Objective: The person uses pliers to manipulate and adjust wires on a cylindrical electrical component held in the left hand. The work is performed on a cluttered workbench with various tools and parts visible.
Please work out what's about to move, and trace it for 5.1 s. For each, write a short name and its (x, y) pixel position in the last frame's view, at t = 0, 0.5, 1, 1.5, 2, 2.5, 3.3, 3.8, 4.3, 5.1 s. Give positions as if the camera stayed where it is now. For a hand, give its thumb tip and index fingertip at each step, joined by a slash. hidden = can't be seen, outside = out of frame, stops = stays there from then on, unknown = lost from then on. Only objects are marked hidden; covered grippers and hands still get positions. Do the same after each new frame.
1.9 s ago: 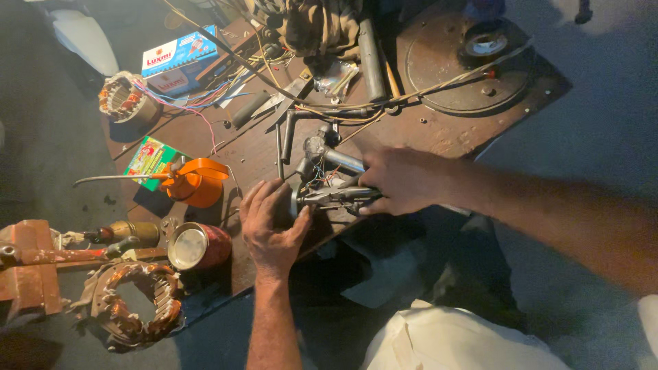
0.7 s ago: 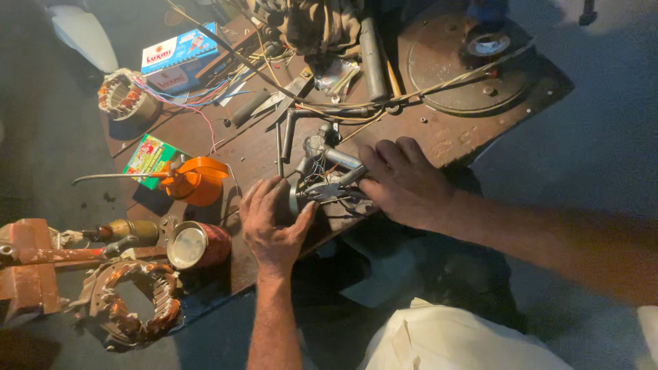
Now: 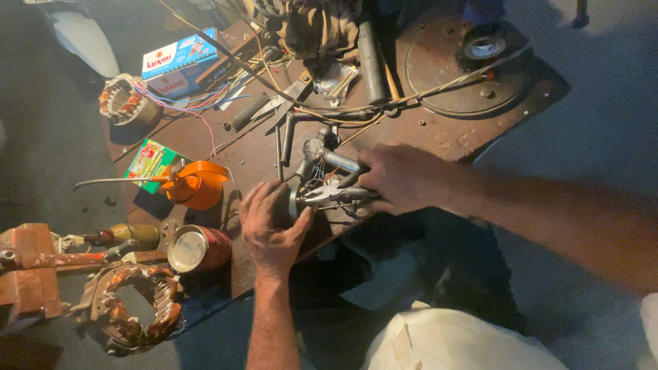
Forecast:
right hand: (373, 210)/(372, 189) (362, 219)/(363, 195) (377, 216)/(368, 189) (364, 211)/(376, 198) (374, 212)/(365, 186) (358, 208)/(365, 197) (368, 196)/(372, 183) (378, 201)/(368, 186) (375, 213)/(370, 196) (370, 215)/(370, 197)

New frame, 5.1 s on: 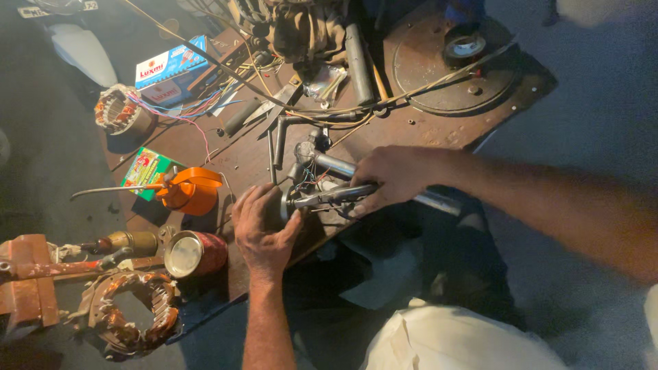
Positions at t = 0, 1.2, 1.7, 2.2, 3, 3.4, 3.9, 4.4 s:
metal combination pliers: (334, 194) (353, 152) (358, 157) (336, 196) (332, 198) stops
left hand: (297, 212)/(275, 190) (299, 208)/(290, 186) (291, 215)/(295, 196) (299, 212)/(260, 186) stops
right hand: (363, 215)/(363, 197) (369, 173)/(371, 149) (375, 182)/(385, 161) (358, 215)/(364, 204) (353, 205)/(367, 210) (367, 193)/(370, 181) (357, 213)/(355, 193) (362, 209)/(363, 195)

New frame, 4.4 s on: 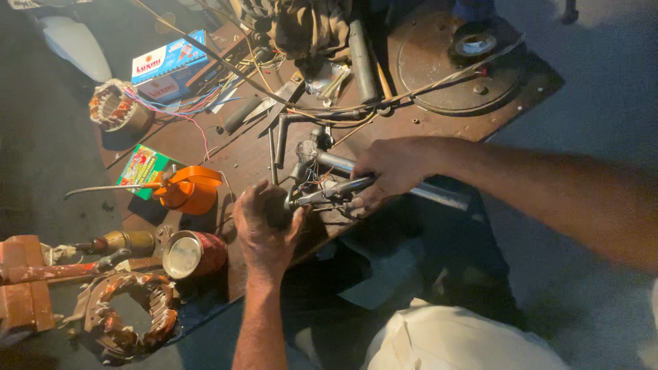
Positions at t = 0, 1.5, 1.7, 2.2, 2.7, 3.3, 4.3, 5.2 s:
metal combination pliers: (334, 191) (330, 186) (337, 189) (344, 174) (395, 147) (339, 187) (332, 183) (392, 146)
left hand: (301, 209)/(265, 182) (301, 206)/(266, 182) (301, 207)/(267, 181) (299, 202)/(297, 185) (299, 210)/(303, 195) (304, 204)/(260, 170) (301, 201)/(290, 184) (298, 201)/(296, 188)
right hand: (366, 208)/(366, 193) (371, 206)/(359, 182) (361, 211)/(351, 189) (382, 197)/(370, 170) (407, 177)/(411, 153) (363, 204)/(366, 187) (365, 192)/(362, 176) (400, 165)/(411, 153)

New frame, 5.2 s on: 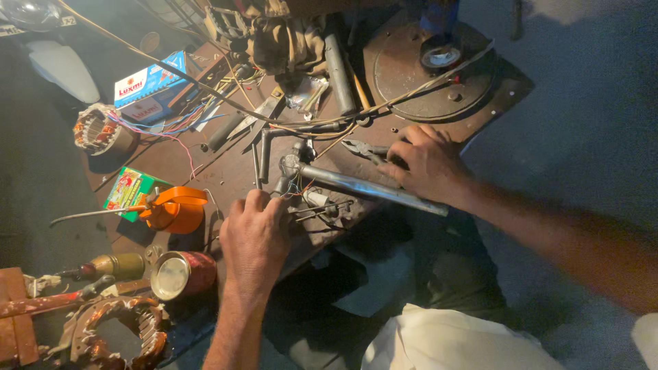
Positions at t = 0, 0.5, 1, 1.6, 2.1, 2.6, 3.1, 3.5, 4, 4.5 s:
left hand: (284, 215)/(281, 201) (288, 219)/(285, 207) (244, 234)/(239, 228) (262, 262)/(253, 250) (293, 244)/(249, 205) (297, 239)/(244, 199) (298, 240)/(248, 201) stops
right hand: (385, 172)/(395, 159) (401, 125)/(395, 122) (354, 168)/(350, 161) (300, 207)/(288, 198) (304, 218)/(287, 206) (308, 215)/(290, 202) (307, 219)/(290, 203) (303, 222)/(287, 203) (294, 217)/(288, 202) (295, 216)/(291, 203)

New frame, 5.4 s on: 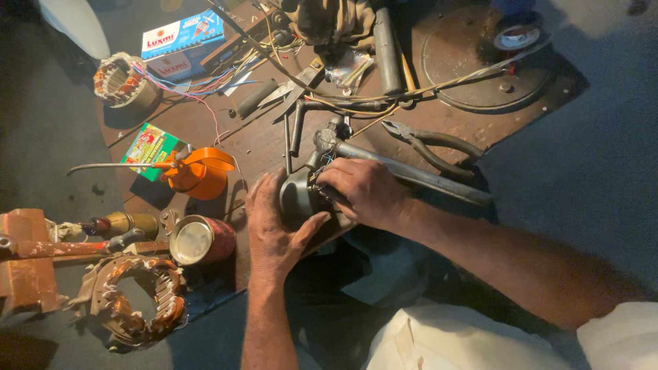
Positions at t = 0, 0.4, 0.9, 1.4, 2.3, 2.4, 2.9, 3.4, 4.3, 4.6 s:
left hand: (325, 218)/(281, 173) (326, 220)/(282, 173) (319, 221)/(282, 172) (323, 220)/(282, 173) (324, 220)/(282, 175) (323, 220)/(282, 175) (323, 220)/(283, 174) (322, 220)/(282, 173) (322, 219)/(282, 174) (323, 219)/(297, 178)
right hand: (327, 196)/(321, 181) (329, 197)/(322, 180) (320, 203)/(325, 188) (321, 201)/(319, 177) (318, 196)/(320, 185) (322, 202)/(319, 179) (318, 198)/(322, 187) (318, 198)/(318, 181) (317, 200)/(323, 189) (343, 184)/(353, 171)

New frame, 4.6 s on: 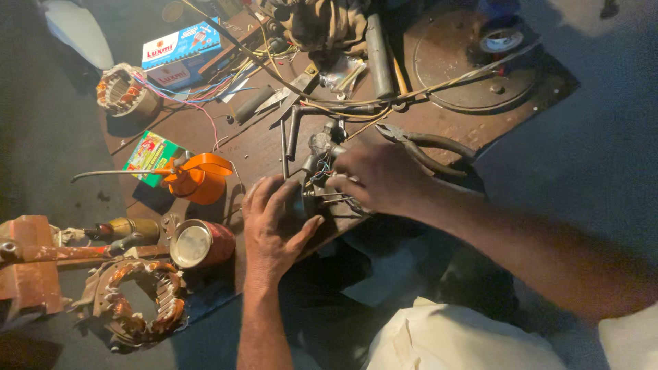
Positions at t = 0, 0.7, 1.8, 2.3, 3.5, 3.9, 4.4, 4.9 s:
metal combination pliers: (418, 145) (411, 145) (344, 191) stops
left hand: (318, 222)/(291, 183) (322, 202)/(293, 185) (314, 207)/(292, 185) (313, 207)/(292, 185) stops
right hand: (336, 187)/(346, 174) (418, 161)/(429, 144) (380, 199)/(376, 183) (385, 202)/(376, 186) (381, 222)/(365, 194) (380, 221)/(366, 193) (380, 218)/(366, 191) (385, 209)/(373, 189)

